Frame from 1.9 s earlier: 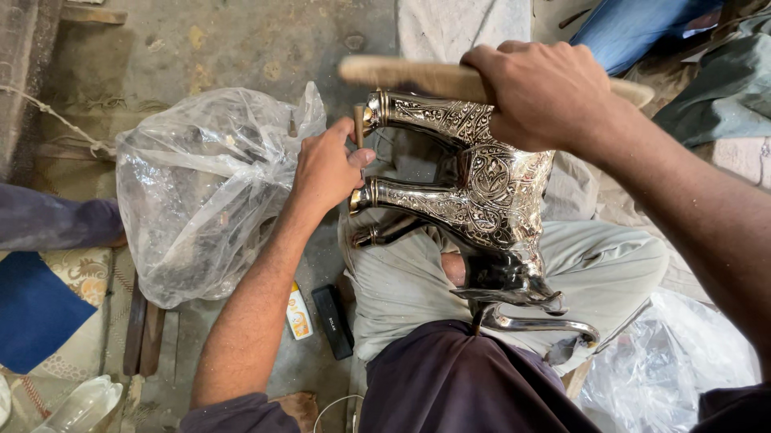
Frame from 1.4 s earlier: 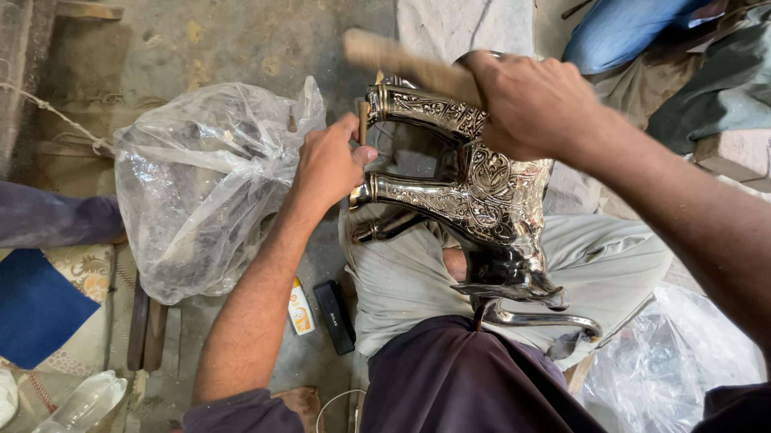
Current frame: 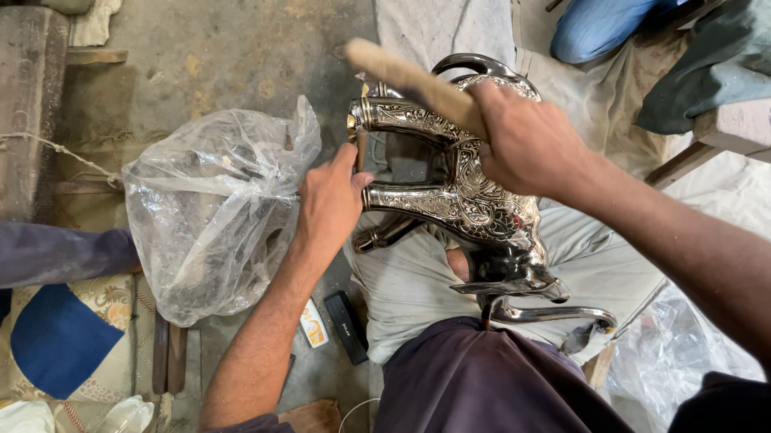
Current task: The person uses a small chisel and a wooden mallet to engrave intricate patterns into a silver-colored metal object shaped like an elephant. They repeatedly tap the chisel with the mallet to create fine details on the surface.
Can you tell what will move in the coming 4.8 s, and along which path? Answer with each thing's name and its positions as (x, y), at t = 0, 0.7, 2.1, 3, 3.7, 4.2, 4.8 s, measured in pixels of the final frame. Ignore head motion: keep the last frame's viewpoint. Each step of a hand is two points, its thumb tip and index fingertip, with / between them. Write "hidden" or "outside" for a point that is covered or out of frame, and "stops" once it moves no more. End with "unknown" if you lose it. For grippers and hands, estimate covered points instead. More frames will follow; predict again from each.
flat wooden mallet: (464, 111) (480, 168) (480, 181) (465, 196) (479, 182) (446, 173) (330, 208)
small metal chisel: (361, 156) (357, 189) (324, 227) hidden hidden hidden hidden
left hand: (372, 174)/(352, 164) (366, 202)/(361, 187) (343, 218)/(327, 219) (358, 235)/(343, 220) (338, 234)/(339, 224) (360, 238)/(351, 245) (377, 234)/(367, 235)
right hand: (503, 145)/(484, 109) (506, 192)/(486, 149) (504, 197)/(491, 152) (430, 207)/(437, 165) (446, 191)/(447, 160) (362, 191)/(375, 174) (318, 233)/(306, 224)

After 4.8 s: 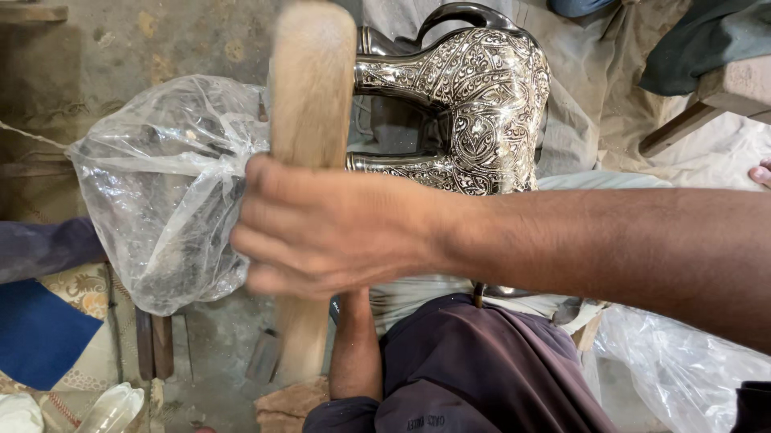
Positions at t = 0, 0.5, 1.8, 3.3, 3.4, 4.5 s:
flat wooden mallet: (308, 192) (323, 212) (373, 217) (379, 157) (351, 201) (373, 168)
left hand: (362, 210)/(352, 212) (352, 208)/(343, 206) (363, 203)/(336, 192) (371, 205)/(340, 197) stops
right hand: (296, 222)/(281, 215) (288, 242)/(287, 221) (301, 236)/(316, 224) (284, 213)/(315, 184) (287, 223)/(310, 199) (297, 213)/(314, 186)

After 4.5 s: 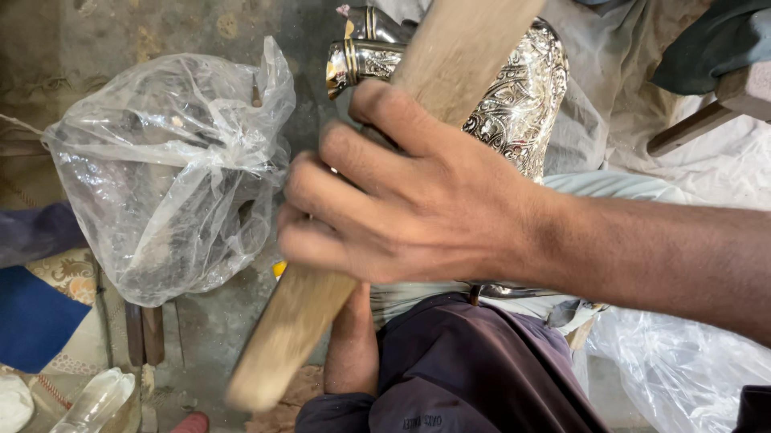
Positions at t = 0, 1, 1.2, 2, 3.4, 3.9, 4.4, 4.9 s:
flat wooden mallet: (388, 180) (437, 174) (489, 114) (443, 190) (458, 148) (499, 108) (538, 96) (515, 129)
small metal chisel: hidden hidden hidden hidden hidden hidden (328, 218) (274, 162)
left hand: (380, 198)/(346, 189) (378, 197)/(342, 192) (378, 197)/(341, 194) (380, 194)/(340, 192) (370, 196)/(335, 203) (362, 184)/(332, 183) (333, 190)/(332, 196) (308, 158)/(263, 145)
right hand: (299, 228)/(320, 200) (387, 172)/(398, 159) (383, 147)/(408, 138) (392, 173)/(419, 151) (427, 135)/(434, 119) (448, 126)/(457, 109) (473, 95)/(484, 82) (501, 173)/(521, 134)

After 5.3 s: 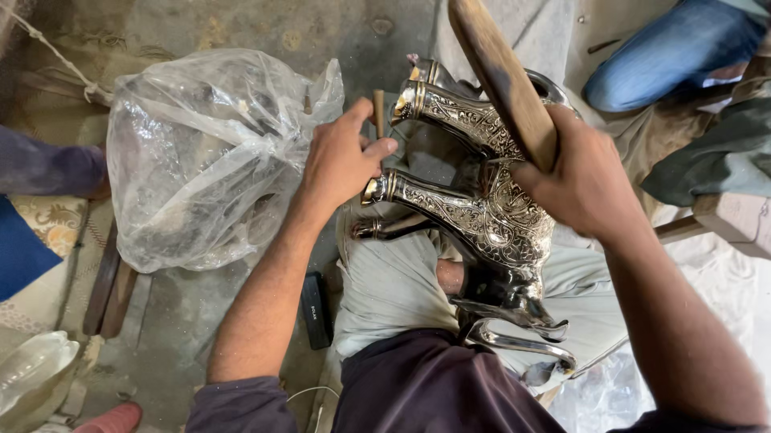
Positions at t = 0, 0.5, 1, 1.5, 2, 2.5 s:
flat wooden mallet: (536, 130) (523, 78) (502, 57) (521, 65) (525, 74) (496, 68)
right hand: (518, 168)/(538, 124) (535, 101)/(509, 58) (519, 85)/(499, 44) (526, 89)/(509, 51) (528, 83)/(508, 48) (529, 97)/(514, 55)

